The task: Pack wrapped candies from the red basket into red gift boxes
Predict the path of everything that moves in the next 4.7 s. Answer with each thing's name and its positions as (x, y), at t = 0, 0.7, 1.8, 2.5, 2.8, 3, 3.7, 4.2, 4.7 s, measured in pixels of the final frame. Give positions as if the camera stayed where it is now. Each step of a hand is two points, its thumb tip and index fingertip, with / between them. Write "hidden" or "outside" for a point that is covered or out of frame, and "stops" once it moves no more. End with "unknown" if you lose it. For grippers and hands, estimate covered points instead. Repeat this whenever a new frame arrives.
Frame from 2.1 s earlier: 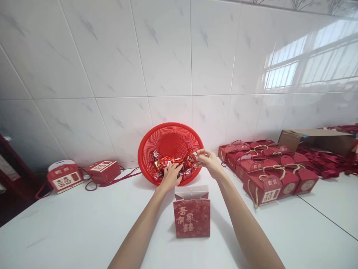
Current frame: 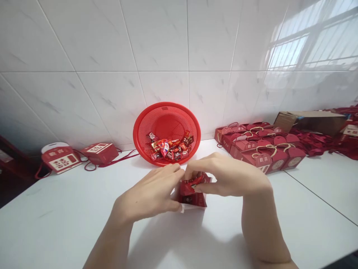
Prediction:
red gift bag with gold characters: (192, 194) (190, 195) (189, 185) (193, 180) (195, 178) (195, 179) (195, 178) (235, 161) (300, 173)
left hand: (182, 202)/(182, 189) (191, 184)/(186, 179) (170, 169)/(171, 170) (185, 168)/(189, 161) (187, 166)/(191, 160) (185, 166)/(190, 160) (184, 165)/(184, 155) (193, 180)/(192, 178) (195, 184)/(196, 184)
right hand: (194, 186)/(191, 187) (198, 183)/(197, 181) (199, 180)/(196, 177) (209, 166)/(192, 164) (203, 165)/(197, 158) (206, 163)/(197, 160) (207, 166)/(200, 169) (273, 156)/(262, 158) (335, 175)/(324, 175)

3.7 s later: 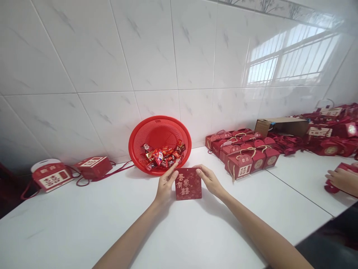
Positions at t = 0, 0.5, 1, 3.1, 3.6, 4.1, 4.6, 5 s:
red gift bag with gold characters: (189, 184) (223, 164) (280, 171) (277, 169) stops
red gift box with cord handles: (95, 167) (95, 167) (95, 167) hidden hidden (100, 170) (172, 195) (176, 202)
left hand: (177, 170)/(177, 162) (186, 184)/(186, 183) (188, 188)/(189, 188) unknown
right hand: (196, 168)/(192, 172) (246, 155)/(240, 157) (298, 167)/(292, 168) unknown

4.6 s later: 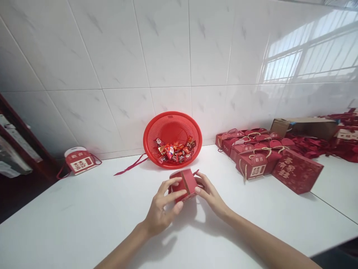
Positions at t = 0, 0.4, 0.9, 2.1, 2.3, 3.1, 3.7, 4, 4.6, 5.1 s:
red gift box with cord handles: (183, 185) (187, 192) (186, 191) (190, 188) (190, 186) (185, 190) (183, 187) stops
left hand: (180, 199)/(188, 191) (185, 181)/(189, 173) (184, 182)/(179, 189) (192, 184)/(183, 165) (195, 192)/(184, 166) (188, 195)/(183, 168) (164, 160)/(164, 160) (167, 152)/(168, 151) (187, 146)/(192, 140) (187, 148)/(187, 145)
right hand: (196, 187)/(193, 173) (194, 195)/(189, 178) (192, 196)/(192, 196) (204, 166)/(203, 170) (201, 171)/(204, 172) (195, 180)/(200, 175) (208, 167)/(204, 168) (205, 170)/(203, 172) (201, 173)/(200, 177) (200, 178)/(199, 177)

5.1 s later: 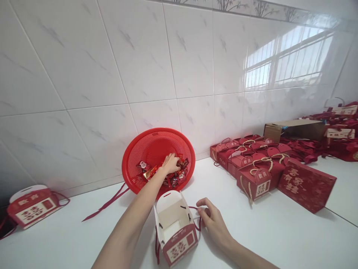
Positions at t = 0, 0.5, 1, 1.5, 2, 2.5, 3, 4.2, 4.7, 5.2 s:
orange-red wrapped candy: hidden hidden hidden (177, 164) (180, 159) (197, 171) (200, 186) (206, 195) stops
pink and white wrapped candy: (157, 178) (157, 178) (157, 178) (157, 178) (157, 178) (157, 178) (157, 178) (157, 178) (158, 177) (166, 164)
left hand: (179, 168)/(179, 164) (175, 162)/(176, 161) (178, 169)/(182, 163) (174, 167)/(178, 167) (176, 159)/(176, 157) (194, 168)/(194, 168) (210, 174)/(199, 189) (156, 217)/(166, 199) (152, 175)/(151, 172) (165, 162)/(163, 157)
right hand: (199, 209)/(197, 208) (199, 210)/(196, 209) (199, 210)/(196, 211) (199, 212)/(195, 212) (199, 207)/(197, 208) (193, 169)/(190, 169) (201, 180)/(199, 184) (207, 188)/(201, 191) (205, 190)/(199, 192) (204, 190)/(199, 193)

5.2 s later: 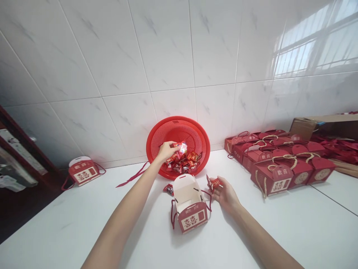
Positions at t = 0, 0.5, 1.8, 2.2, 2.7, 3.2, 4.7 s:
dark red candy packet: (168, 190) (168, 190) (168, 190) (168, 190) (168, 190) (168, 190) (166, 200)
orange-red wrapped candy: (215, 183) (215, 183) (216, 182) (215, 182) (214, 181) (213, 175) (189, 183)
pink and white wrapped candy: (181, 150) (194, 155) stops
small red candy with white label: (164, 147) (164, 147) (173, 145) (174, 174) (172, 172) (169, 168) hidden
left hand: (180, 148)/(178, 144) (170, 164)/(173, 162) (169, 148)/(172, 147) (179, 180)/(179, 174) (178, 182)/(179, 178) (176, 174)/(173, 167) (163, 205)/(165, 204)
right hand: (216, 177)/(211, 179) (216, 177)/(212, 179) (217, 176)/(211, 179) (216, 176)/(211, 179) (216, 175)/(212, 177) (217, 174)/(214, 170) (184, 172)/(191, 184)

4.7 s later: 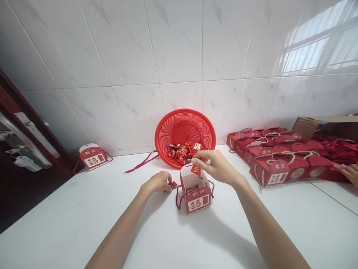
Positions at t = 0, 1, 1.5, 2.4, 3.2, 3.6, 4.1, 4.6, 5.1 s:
brown candy with white lettering: hidden hidden hidden hidden hidden (184, 150) (197, 147) (200, 143) (197, 152)
left hand: (168, 190)/(170, 189) (172, 154)/(176, 151) (171, 157)/(173, 150) (172, 158)/(174, 154) (181, 156)/(185, 147) (182, 152)/(186, 151) (192, 144)/(192, 140) (205, 153)/(206, 153) (191, 155)/(187, 163)
right hand: (192, 159)/(198, 170) (213, 147)/(207, 152) (215, 147)/(210, 152) (211, 151)/(207, 156) (204, 184)/(200, 181) (204, 185)/(199, 180) (205, 150)/(203, 140) (202, 145)/(201, 144) (200, 148)/(204, 152)

